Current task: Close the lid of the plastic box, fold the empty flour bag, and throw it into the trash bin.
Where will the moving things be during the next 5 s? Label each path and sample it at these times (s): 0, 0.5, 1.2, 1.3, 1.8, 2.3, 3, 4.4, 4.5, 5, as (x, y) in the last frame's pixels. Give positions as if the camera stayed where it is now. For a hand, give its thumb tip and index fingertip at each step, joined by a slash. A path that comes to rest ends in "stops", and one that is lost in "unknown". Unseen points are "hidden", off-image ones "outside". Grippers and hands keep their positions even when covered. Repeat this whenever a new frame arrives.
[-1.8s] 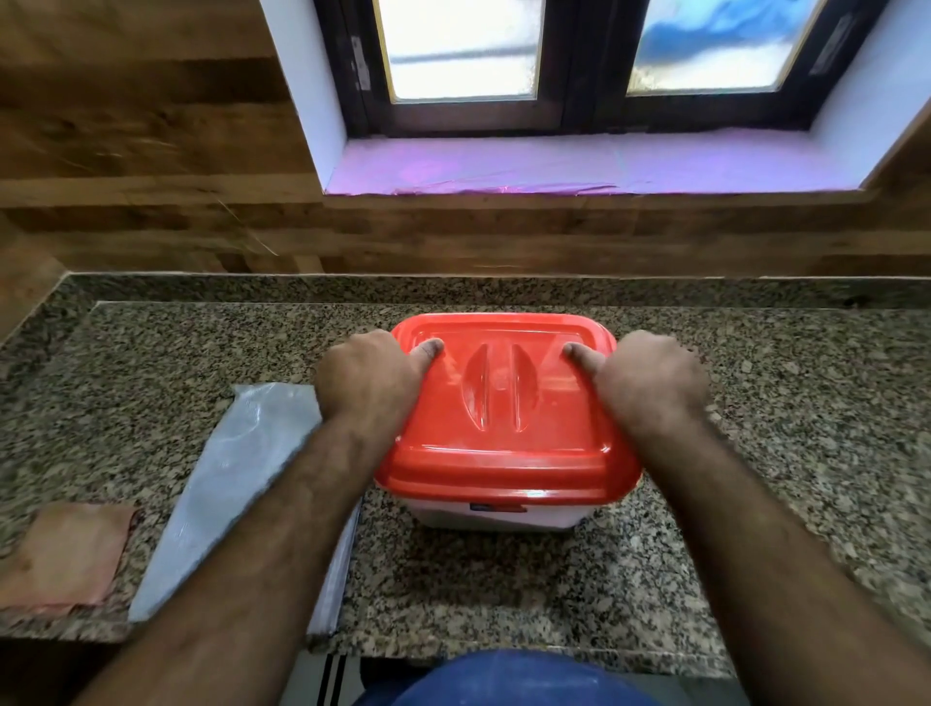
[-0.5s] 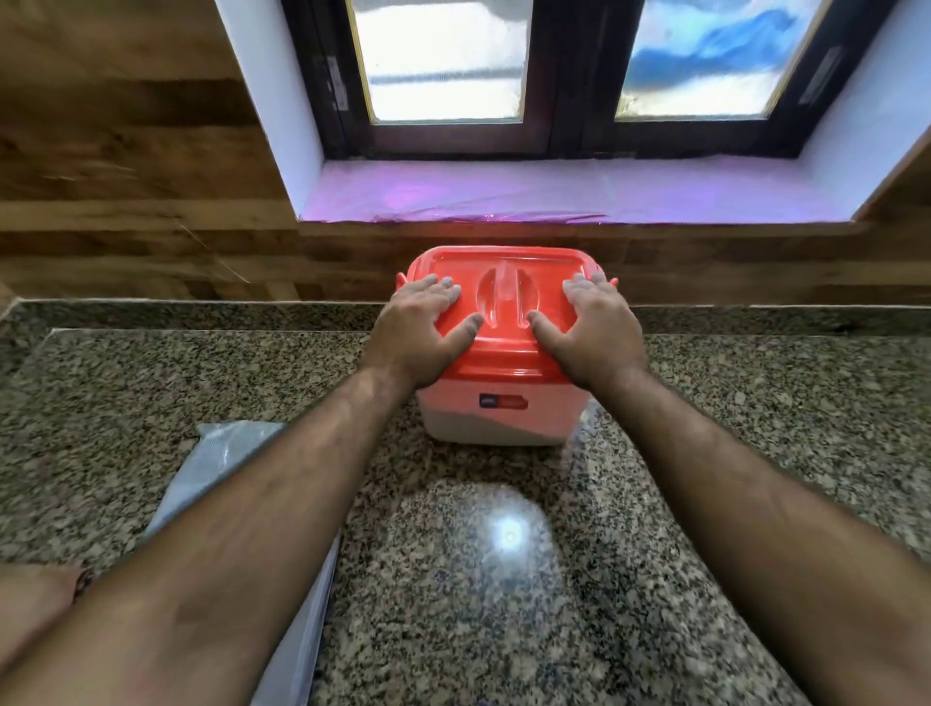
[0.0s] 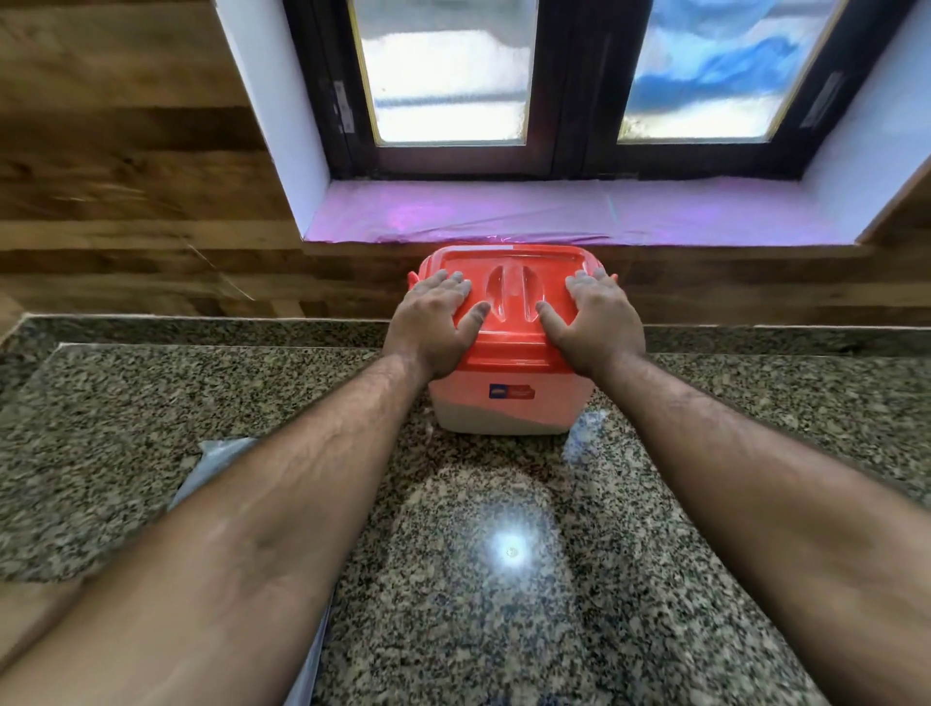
empty translucent flour bag: (215, 463) (215, 463) (107, 590) (106, 577) (100, 597) (97, 633) (76, 555) (64, 669) outside outside
left hand: (484, 300)/(463, 280) (356, 470)/(318, 433) (160, 550)/(175, 535) (163, 546)/(175, 528) (152, 565)/(153, 559) (215, 568)/(236, 532) (186, 506)/(192, 492) (55, 622)/(90, 588) outside/(74, 652) outside
right hand: (541, 301)/(572, 286) (402, 496)/(430, 431) (327, 550)/(336, 541) (336, 544)/(333, 524) (350, 545)/(327, 537) (330, 560)/(319, 549) (300, 496)/(382, 457) (206, 591)/(198, 542) (175, 638)/(148, 595) outside

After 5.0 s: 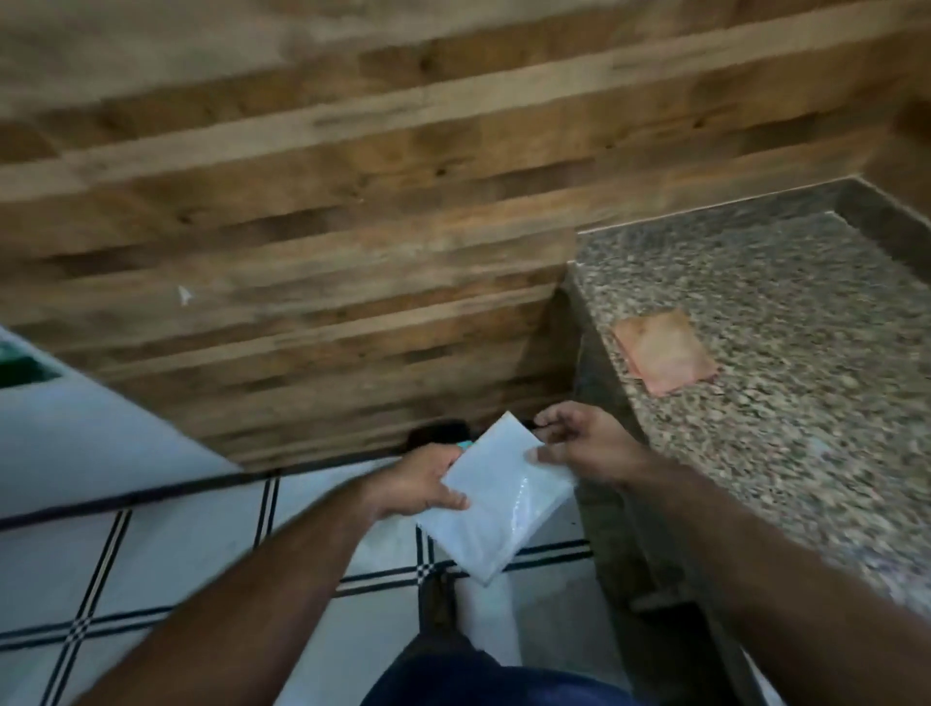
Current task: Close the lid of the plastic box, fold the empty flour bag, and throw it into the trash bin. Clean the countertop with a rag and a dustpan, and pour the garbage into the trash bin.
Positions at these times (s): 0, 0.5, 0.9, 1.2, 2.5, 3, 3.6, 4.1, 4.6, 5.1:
empty translucent flour bag: (498, 495) (337, 483) (353, 484) (366, 493) (453, 472) (444, 470) (444, 470) hidden hidden hidden
blue dustpan: (464, 447) (464, 447) (464, 447) (442, 474) (518, 471) (499, 437) (549, 338) (851, 492) outside outside
left hand: (472, 504)/(477, 480) (324, 498)/(319, 490) (338, 499)/(337, 495) (353, 509)/(350, 504) (437, 491)/(439, 487) (417, 448)/(419, 455) (423, 346)/(423, 349) (565, 399)/(572, 377) (681, 388)/(678, 365) (737, 368)/(736, 339)
right hand: (525, 459)/(537, 431) (439, 496)/(451, 506) (418, 519)/(439, 512) (427, 524)/(448, 523) (503, 504)/(508, 515) (479, 460)/(485, 481) (497, 362)/(494, 400) (759, 513)/(735, 555) outside/(919, 682) outside

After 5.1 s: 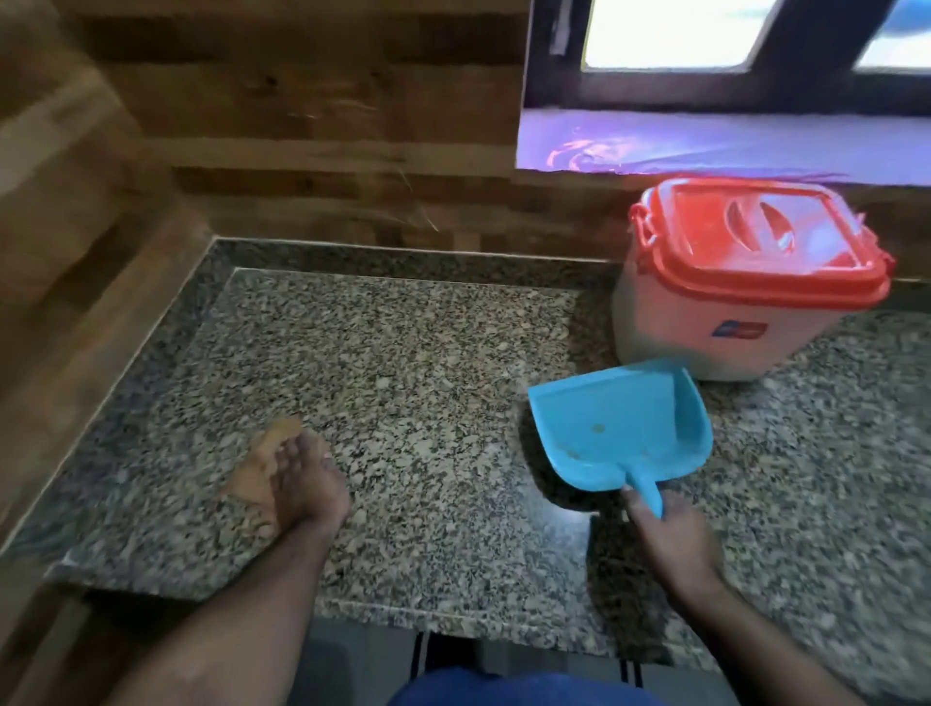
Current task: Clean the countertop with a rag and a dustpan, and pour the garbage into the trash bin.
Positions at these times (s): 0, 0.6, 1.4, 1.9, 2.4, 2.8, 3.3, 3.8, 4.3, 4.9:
orange rag: (271, 463) (533, 357) (569, 563) (511, 585) (556, 541) (655, 649) (609, 624) (585, 606) (596, 578) (692, 595)
blue dustpan: (621, 426) (689, 476) outside outside outside outside outside outside outside outside
left hand: (327, 458)/(299, 436) (548, 392)/(557, 370) (546, 535)/(587, 549) (493, 544)/(525, 551) (585, 554)/(581, 536) (649, 624)/(645, 639) (619, 630)/(623, 652) (576, 574)/(589, 596) (567, 553)/(569, 544) (672, 553)/(674, 549)
right hand: (630, 487)/(641, 525) (676, 544)/(676, 585) outside outside outside outside outside outside outside outside

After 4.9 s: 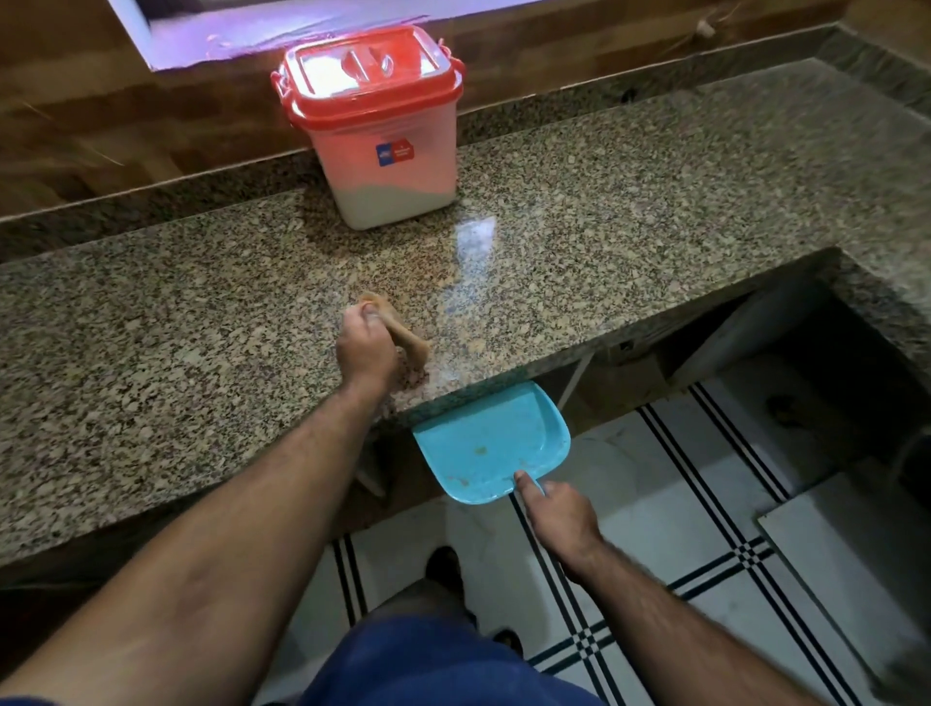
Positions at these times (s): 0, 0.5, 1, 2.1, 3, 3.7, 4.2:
orange rag: (397, 330) (522, 266) (509, 340) (465, 378) (420, 398) outside outside
blue dustpan: (493, 443) (522, 393) (554, 397) (507, 420) (499, 460) outside outside
left hand: (368, 306)/(380, 310) (530, 268)/(529, 268) (521, 349)/(525, 341) (469, 379)/(469, 374) (427, 434)/(428, 414) outside outside
right hand: (524, 468)/(536, 516) (548, 442)/(565, 486) (561, 434)/(589, 469) (520, 443)/(548, 483) (504, 474)/(531, 510) (306, 685)/(360, 698) outside

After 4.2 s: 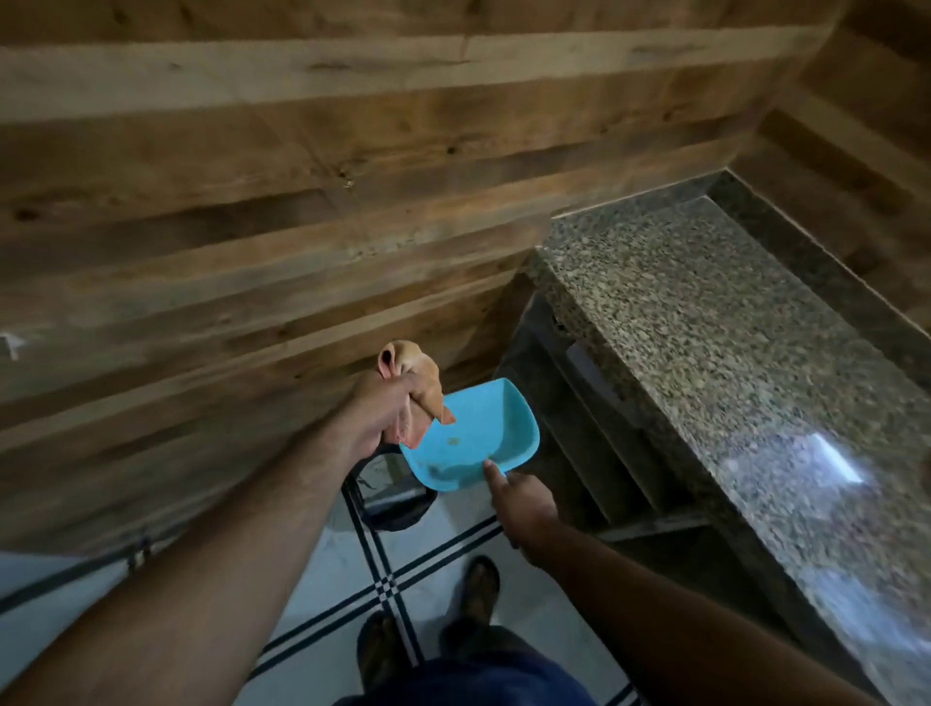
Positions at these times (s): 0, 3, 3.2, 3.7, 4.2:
orange rag: (415, 387) (347, 500) (355, 487) (449, 399) (640, 368)
blue dustpan: (473, 434) (396, 489) stops
left hand: (429, 387)/(430, 388) (352, 491)/(350, 487) (358, 470)/(351, 483) (458, 381)/(454, 386) (609, 350)/(615, 332)
right hand: (487, 456)/(488, 494) (396, 554)/(423, 542) (406, 502)/(411, 509) (474, 392)/(455, 404) (658, 369)/(662, 363)

